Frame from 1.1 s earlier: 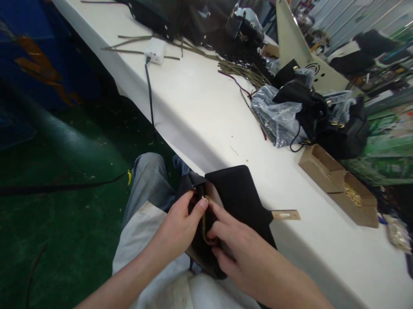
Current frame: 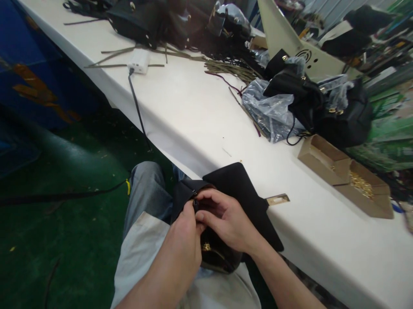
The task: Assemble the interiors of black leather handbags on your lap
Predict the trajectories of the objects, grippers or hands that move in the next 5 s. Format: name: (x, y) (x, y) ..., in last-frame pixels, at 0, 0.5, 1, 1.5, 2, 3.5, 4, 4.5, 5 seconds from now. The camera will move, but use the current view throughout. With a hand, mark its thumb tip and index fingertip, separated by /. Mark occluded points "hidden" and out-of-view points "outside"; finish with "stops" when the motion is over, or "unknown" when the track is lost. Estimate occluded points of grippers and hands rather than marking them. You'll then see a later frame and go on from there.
black leather flap handbag with gold clasp: (217, 221) (216, 218) (214, 216) (213, 217) (210, 216) (209, 216) (206, 216) (199, 222) (187, 221)
left hand: (200, 222)/(203, 204) (195, 219)/(196, 196) (194, 221)/(191, 201) (194, 220)/(192, 197) (188, 220)/(192, 200) (184, 207)/(185, 211) (179, 197)/(178, 201) (169, 202)/(161, 190) (152, 221)/(154, 201)
right hand: (197, 213)/(194, 202) (194, 210)/(198, 205) (196, 212)/(196, 206) (193, 214)/(192, 200) (194, 217)/(196, 204) (188, 203)/(186, 210) (186, 194)/(183, 200) (172, 201)/(170, 206) (161, 204)/(160, 211)

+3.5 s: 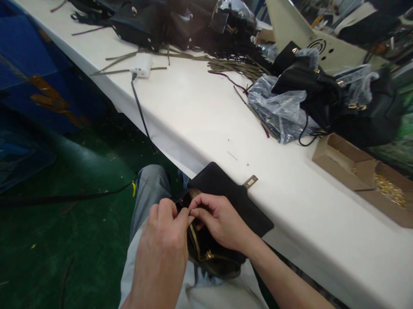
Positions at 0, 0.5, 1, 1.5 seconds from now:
black leather flap handbag with gold clasp: (214, 226) (211, 225) (203, 231) (191, 229)
left hand: (188, 215)/(188, 219) (183, 204)/(182, 208) (172, 209)/(164, 195) (156, 227)/(158, 206)
right hand: (192, 211)/(190, 218) (190, 200)/(186, 208) (176, 208)/(173, 213) (165, 210)/(163, 218)

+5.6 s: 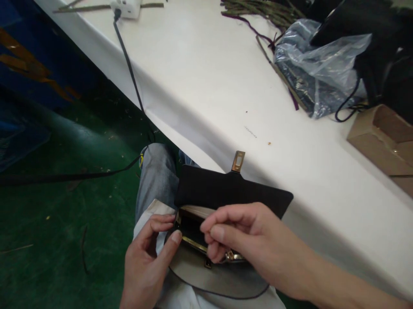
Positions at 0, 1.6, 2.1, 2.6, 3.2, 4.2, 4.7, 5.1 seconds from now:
black leather flap handbag with gold clasp: (219, 232) (211, 237) (211, 238) (213, 240) (208, 240) (188, 248) (186, 250) (180, 250)
left hand: (176, 231)/(171, 230) (175, 234)/(172, 239) (173, 235)/(172, 239) (175, 238)/(174, 241) (175, 238)/(174, 240) (178, 274)/(175, 249) (180, 281)/(179, 258) (180, 285)/(161, 254)
right hand: (210, 225)/(205, 234) (173, 228)/(177, 223) unknown

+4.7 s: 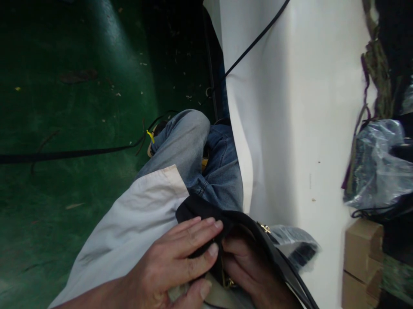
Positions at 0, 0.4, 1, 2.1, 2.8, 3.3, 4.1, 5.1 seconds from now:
black leather flap handbag with gold clasp: (231, 253) (229, 251) (236, 253) (239, 246) (240, 249) (241, 252) stops
left hand: (205, 273)/(232, 261) (198, 273)/(227, 251) (202, 267)/(229, 245) (206, 226)/(220, 234) (210, 240)/(224, 239) (208, 236)/(225, 246) (204, 232)/(223, 243) (211, 234)/(218, 246)

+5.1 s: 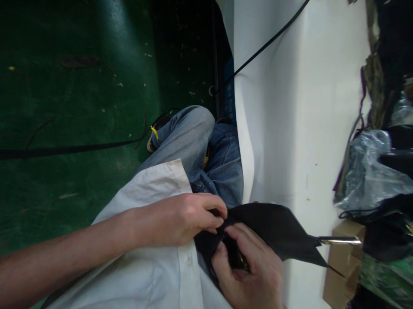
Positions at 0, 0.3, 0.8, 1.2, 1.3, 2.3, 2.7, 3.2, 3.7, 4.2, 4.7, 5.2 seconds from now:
black leather flap handbag with gold clasp: (245, 244) (245, 244) (244, 245) (241, 244) (242, 244) (246, 242) (247, 247) (244, 244) (242, 237) (238, 227) (237, 225) (239, 229)
left hand: (217, 224)/(222, 236) (212, 222)/(224, 237) (209, 223)/(227, 233) (203, 236)/(231, 233) (205, 240)/(233, 235) (206, 248)/(226, 226) (205, 243)/(226, 224) (200, 230)/(217, 223) (199, 225)/(214, 228) (195, 206)/(201, 218) (198, 207)/(212, 212) (195, 210)/(208, 219)
right hand: (226, 239)/(221, 235) (222, 237)/(219, 234) (222, 235)/(219, 234) (221, 233)/(219, 233) (222, 234)/(220, 233) (225, 236)/(216, 231) (228, 237)/(222, 233) (224, 233)/(224, 237) (220, 227)/(220, 236) (213, 214)/(208, 208) (214, 215)/(209, 207) (211, 218)/(208, 208)

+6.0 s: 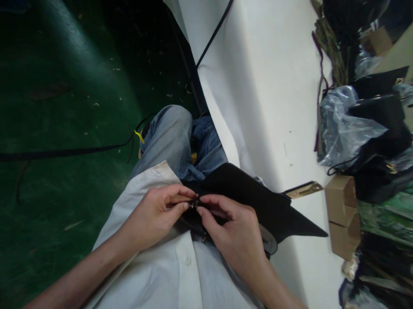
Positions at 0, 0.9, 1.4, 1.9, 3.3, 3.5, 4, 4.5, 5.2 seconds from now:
black leather flap handbag with gold clasp: (230, 212) (234, 210) (231, 217) (232, 214) (230, 217) (231, 217) (228, 213) (226, 204) (228, 206)
left hand: (190, 203)/(196, 198) (195, 201)/(201, 194) (190, 211)/(201, 186) (191, 209)/(200, 189) (194, 200)/(209, 197) (195, 202)/(210, 200) (194, 199)/(209, 195) (194, 187)/(205, 185) (199, 188)/(205, 188)
right hand: (202, 208)/(197, 202) (206, 203)/(206, 200) (205, 209)/(204, 216) (208, 205)/(210, 213) (203, 209)/(201, 207) (205, 206)/(203, 204) (208, 201)/(205, 198) (203, 193)/(203, 188) (207, 192)/(209, 187)

